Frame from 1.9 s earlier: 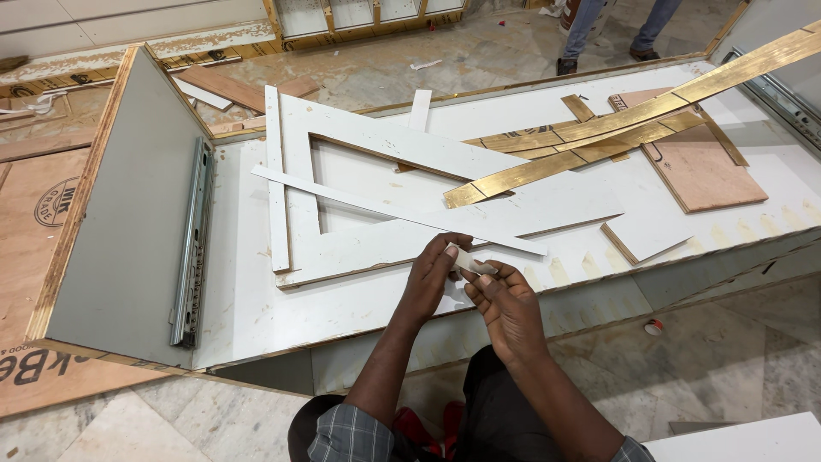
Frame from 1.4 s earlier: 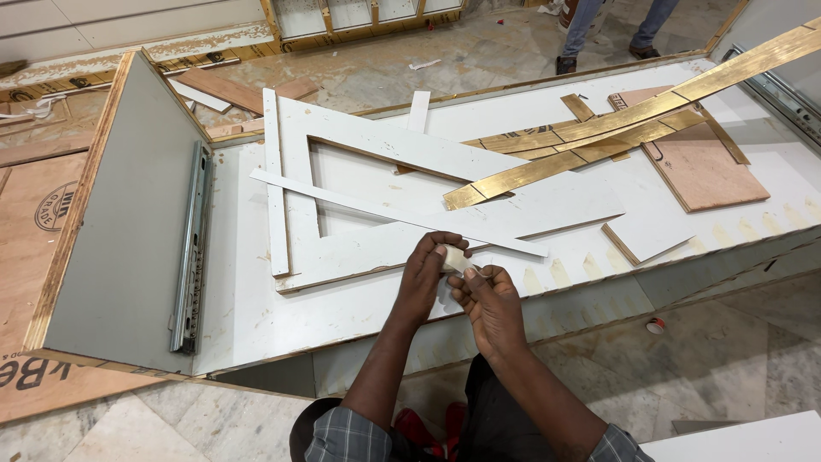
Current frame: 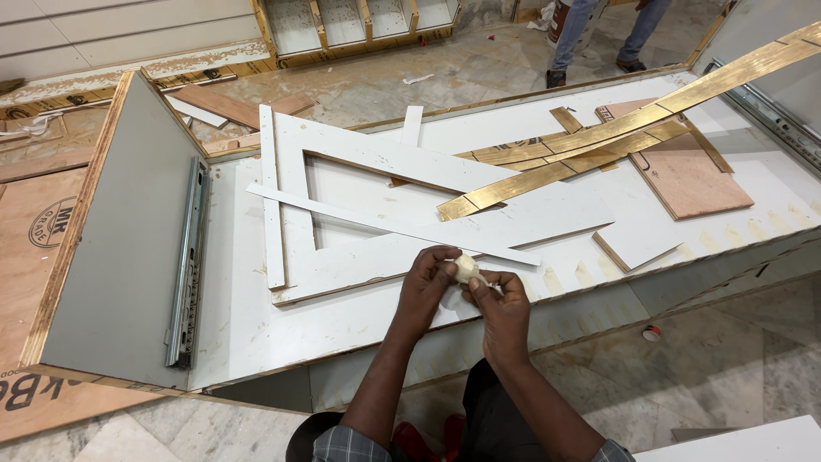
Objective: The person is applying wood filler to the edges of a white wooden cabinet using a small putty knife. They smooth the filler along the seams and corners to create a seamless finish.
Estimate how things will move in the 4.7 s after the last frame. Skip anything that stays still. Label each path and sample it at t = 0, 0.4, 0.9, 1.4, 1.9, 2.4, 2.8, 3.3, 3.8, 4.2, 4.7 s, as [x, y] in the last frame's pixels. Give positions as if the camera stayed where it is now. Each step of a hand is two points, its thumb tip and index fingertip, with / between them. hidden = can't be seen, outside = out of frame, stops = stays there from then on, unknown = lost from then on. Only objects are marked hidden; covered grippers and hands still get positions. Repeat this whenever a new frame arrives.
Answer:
wadded ball of masking tape: [466, 267] [467, 274] [455, 277] [448, 295] [462, 276] [464, 273] [460, 273] [461, 272] [460, 274] [464, 275] [471, 266]
short strip of masking tape: hidden hidden hidden [497, 298] [497, 298] [497, 298] [497, 298] [498, 302] [494, 305] [500, 321] [500, 302]
left hand: [452, 266]/[457, 255] [460, 274]/[465, 257] [467, 285]/[468, 269] [453, 267]/[455, 295] [484, 280]/[468, 272] [481, 263]/[477, 270] [477, 264]/[476, 269] [475, 265]/[477, 268] [476, 264]/[478, 271] [480, 270]/[479, 273] [480, 283]/[482, 251]
right hand: [476, 281]/[483, 279] [485, 281]/[481, 281] [470, 285]/[469, 276] [514, 277]/[506, 272] [511, 290]/[505, 283] [506, 289]/[501, 285] [505, 290]/[503, 282] [500, 297]/[504, 288] [494, 310]/[493, 303] [501, 346]/[502, 337] [467, 424]/[462, 415]

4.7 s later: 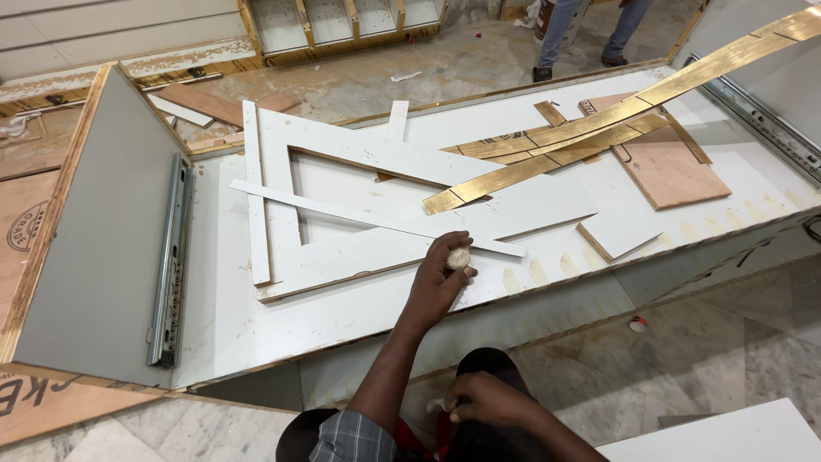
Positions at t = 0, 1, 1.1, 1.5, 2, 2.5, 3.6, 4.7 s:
wadded ball of masking tape: [458, 258] [467, 261] [468, 261] [464, 260] [452, 255] [453, 257] [443, 270] [499, 249]
short strip of masking tape: [488, 293] [488, 256] [488, 256] [480, 256] [478, 254] [477, 256] hidden hidden
left hand: [467, 275]/[468, 243] [492, 289]/[477, 242] [485, 278]/[476, 243] [452, 255]/[467, 242] [444, 254]/[453, 239] [439, 250]/[448, 236] [462, 261]/[458, 271] [506, 246]/[507, 245]
right hand: [458, 416]/[453, 407] [487, 252]/[503, 251] [487, 250]/[502, 249] [480, 255]/[494, 252] [472, 254]/[485, 248] [468, 258]/[479, 249] [495, 260]/[489, 255] [511, 278]/[511, 274]

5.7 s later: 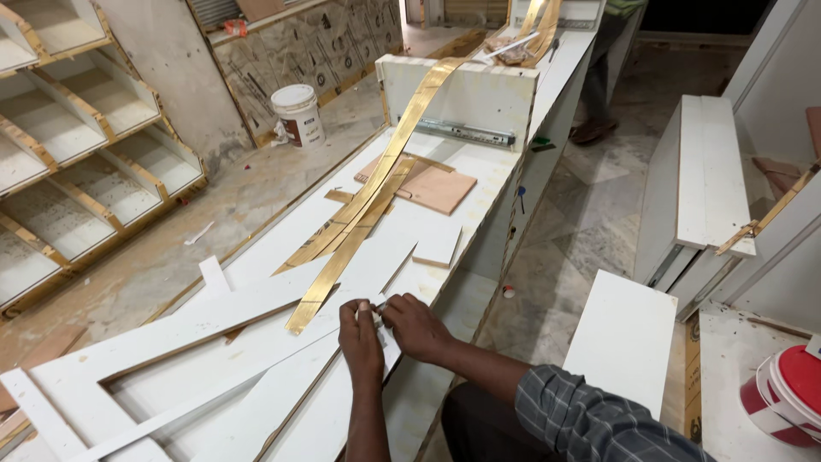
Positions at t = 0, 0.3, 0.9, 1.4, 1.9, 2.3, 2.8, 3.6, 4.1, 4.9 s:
wadded ball of masking tape: [361, 316] hidden hidden hidden hidden hidden [367, 319] [365, 317] [366, 320] [380, 317]
short strip of masking tape: hidden hidden hidden hidden hidden hidden hidden [417, 349] [407, 370] [397, 332]
left hand: [364, 304]/[370, 306] [360, 306]/[368, 306] [364, 304]/[372, 305] [363, 305]/[370, 305] [363, 306]/[371, 305] [362, 308]/[370, 307] [363, 308]/[371, 308] [368, 308]/[372, 311] [378, 315]/[371, 305] [352, 318]/[383, 297]
right hand: [394, 326]/[387, 322] [400, 323]/[392, 320] [390, 321]/[391, 318] [390, 322]/[389, 317] [387, 322]/[387, 317] [396, 328]/[396, 318] [397, 332]/[398, 329] [435, 368]/[433, 363] [430, 388]/[420, 379] [418, 320]/[418, 321]

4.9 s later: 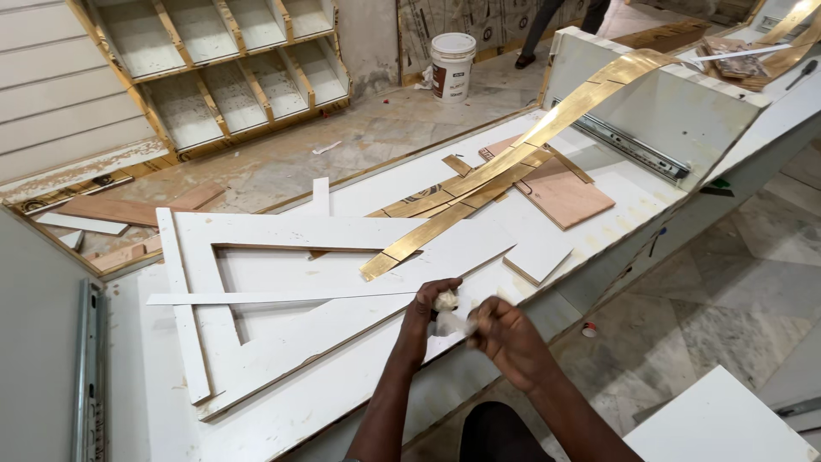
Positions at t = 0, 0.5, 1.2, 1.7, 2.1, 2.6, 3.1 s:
wadded ball of masking tape: [445, 302] [450, 300] [447, 301] [456, 305] [455, 307] [452, 316] [438, 322]
short strip of masking tape: [455, 323] [462, 300] hidden hidden hidden hidden hidden
left hand: [418, 292]/[456, 282] [455, 300]/[457, 284] [437, 292]/[447, 281] [437, 295]/[425, 273] [449, 310]/[447, 295] [445, 313]/[452, 299] [447, 303]/[443, 317]
right hand: [482, 323]/[481, 322] [475, 299]/[478, 296] [464, 300]/[469, 300] [467, 308]/[472, 301] [463, 315]/[468, 309] [468, 312]/[464, 306] [444, 329]/[449, 308]

